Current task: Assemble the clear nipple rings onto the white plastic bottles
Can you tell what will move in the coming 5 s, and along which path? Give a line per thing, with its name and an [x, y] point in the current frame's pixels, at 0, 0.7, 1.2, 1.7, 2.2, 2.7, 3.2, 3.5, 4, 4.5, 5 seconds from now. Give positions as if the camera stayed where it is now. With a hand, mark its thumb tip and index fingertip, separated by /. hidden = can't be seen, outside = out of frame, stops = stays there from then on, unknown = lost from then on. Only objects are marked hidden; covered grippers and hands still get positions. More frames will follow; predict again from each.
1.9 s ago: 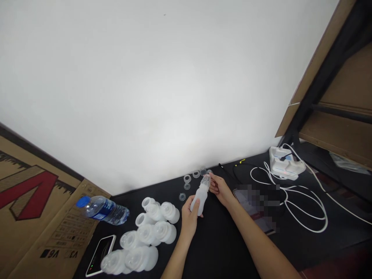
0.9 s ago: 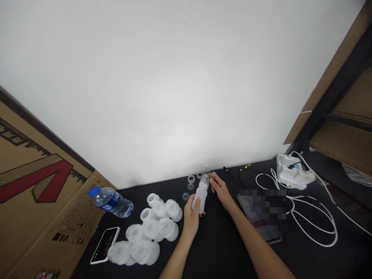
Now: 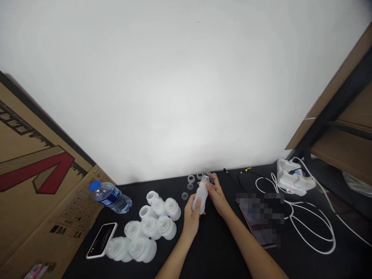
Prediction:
white plastic baby bottle: [201, 195] [204, 196] [204, 206] [188, 259] [112, 204] [129, 208] [132, 212] stops
left hand: [200, 197]/[203, 197] [204, 199]/[206, 200] [212, 213]/[202, 193] [198, 266]/[158, 229] [116, 200]/[105, 191] [132, 211]/[131, 200] [132, 198]/[131, 190] [147, 200]/[151, 189] [152, 195]/[155, 184] [189, 188]/[193, 183] [191, 188]/[195, 186]
right hand: [207, 183]/[207, 175] [210, 179]/[206, 175] [202, 186]/[201, 184] [204, 185]/[201, 184] [204, 185]/[202, 184] [204, 186]/[202, 184] [204, 186]/[201, 185] [204, 185]/[201, 185] [201, 187]/[200, 188] [202, 193]/[196, 187] [204, 191]/[198, 186]

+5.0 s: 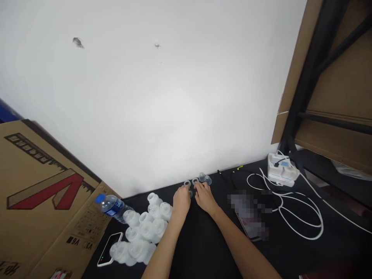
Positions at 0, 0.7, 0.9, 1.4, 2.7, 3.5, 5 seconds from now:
translucent screw ring: [195, 182] [200, 190] [198, 188] [196, 195] stops
clear silicone nipple: [191, 191] [194, 200] [194, 199] [193, 196] stops
left hand: [186, 192]/[190, 190] [194, 200]/[196, 197] [192, 201]/[195, 194] [192, 201]/[192, 190] [195, 200]/[192, 191] [193, 195]/[192, 189] [195, 195]/[193, 190]
right hand: [199, 193]/[193, 189] [197, 190]/[197, 191] [195, 188]/[197, 186] [191, 197]/[192, 193] [192, 189]/[195, 191] [192, 190]/[195, 193] [195, 187]/[197, 190]

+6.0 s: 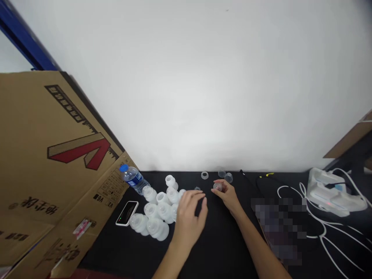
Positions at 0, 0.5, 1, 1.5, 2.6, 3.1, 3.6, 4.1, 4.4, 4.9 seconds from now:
white plastic baby bottle: [171, 183] [173, 183] [211, 194] [219, 197] [215, 193] [213, 196] [217, 197] [215, 195] stops
translucent screw ring: [218, 187] [218, 186] [223, 184] [229, 182] [223, 183] [220, 187] stops
clear silicone nipple: [218, 187] [218, 186] [223, 184] [229, 181] hidden hidden hidden [221, 179] stops
left hand: [203, 200]/[207, 196] [172, 184]/[170, 174] [208, 195]/[207, 188] [224, 200]/[218, 190] [216, 195]/[214, 186] [215, 192]/[217, 200] [211, 189]/[219, 196] [208, 188]/[219, 193] [216, 193]/[217, 192] [217, 193]/[219, 193]
right hand: [212, 189]/[215, 183] [212, 190]/[214, 183] [218, 186]/[219, 179] [224, 181]/[224, 176] [227, 177]/[221, 177] [221, 180]/[215, 182] [225, 177]/[216, 180] [224, 181]/[220, 175] [223, 182]/[221, 175] [222, 184]/[219, 178]

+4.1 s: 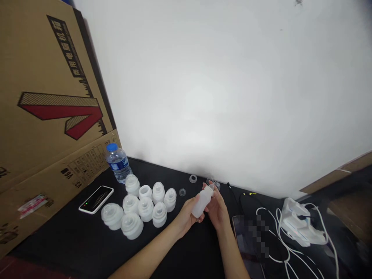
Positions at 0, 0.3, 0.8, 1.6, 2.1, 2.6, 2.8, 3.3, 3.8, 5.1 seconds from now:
clear silicone nipple: [212, 187] [214, 190] [213, 189] [214, 190] [207, 182] [210, 186] [214, 194] [211, 189] stops
clear dome cap: [217, 184] [217, 184] [217, 184] [217, 184] [216, 188] [213, 190] [216, 190] [208, 187] [209, 188] [211, 190]
left hand: [198, 193]/[206, 201] [205, 201]/[204, 199] [206, 201]/[206, 201] [207, 204]/[204, 194] [200, 193]/[198, 192] [202, 195]/[200, 195] [206, 200]/[203, 200] [204, 198]/[203, 200] [200, 195]/[200, 200] [199, 197]/[202, 199]
right hand: [215, 191]/[211, 183] [213, 191]/[212, 184] [213, 192]/[209, 186] [215, 193]/[209, 186] [215, 189]/[220, 180] [220, 187]/[220, 188] [226, 186]/[222, 188] [200, 200]/[208, 182] [200, 194]/[212, 183] [203, 192]/[213, 184]

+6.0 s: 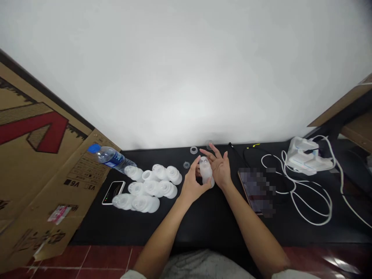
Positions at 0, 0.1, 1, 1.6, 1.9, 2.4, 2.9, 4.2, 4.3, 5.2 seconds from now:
white plastic baby bottle: [206, 172] [207, 175] [148, 162] stops
clear dome cap: [204, 163] [204, 165] [144, 159] stops
translucent screw ring: [194, 150] [194, 150] [195, 152] [203, 157] [209, 153] [205, 157] [204, 166] stops
clear silicone nipple: [187, 165] [187, 165] [187, 165] [193, 165] [196, 165] [201, 165] [202, 167] stops
left hand: [212, 180]/[200, 158] [212, 182]/[200, 161] [147, 165]/[147, 155] [187, 165]/[191, 158] [194, 167]/[198, 167] [203, 168]/[202, 163] [202, 170]/[202, 164] stops
right hand: [226, 150]/[207, 145] [225, 149]/[205, 147] [197, 165]/[190, 152] [202, 160]/[204, 160] [209, 153]/[211, 151] [205, 159]/[207, 156] [200, 168]/[204, 163] [200, 165]/[202, 164] [201, 167]/[202, 165] [199, 164]/[201, 167]

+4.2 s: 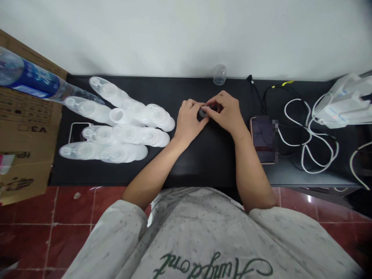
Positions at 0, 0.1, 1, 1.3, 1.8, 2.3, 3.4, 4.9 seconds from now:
translucent screw ring: [204, 112] [204, 111] [203, 112] [206, 110] [203, 112] [214, 104] [216, 114] [219, 114]
clear silicone nipple: [202, 113] [203, 112] [202, 114] [205, 111] [202, 113] [214, 102] [215, 114] [219, 114]
left hand: [206, 113]/[206, 107] [205, 114]/[206, 107] [206, 113]/[206, 109] [210, 114]/[207, 109] [207, 113]/[206, 111] [213, 113]/[216, 95] [206, 118]/[212, 120] [101, 105]/[91, 111]
right hand: [202, 107]/[205, 106] [202, 110]/[204, 107] [201, 106]/[203, 110] [207, 99]/[209, 105] [202, 104]/[205, 111] [214, 87]/[212, 101] [224, 93]/[221, 75] [237, 84]/[219, 105]

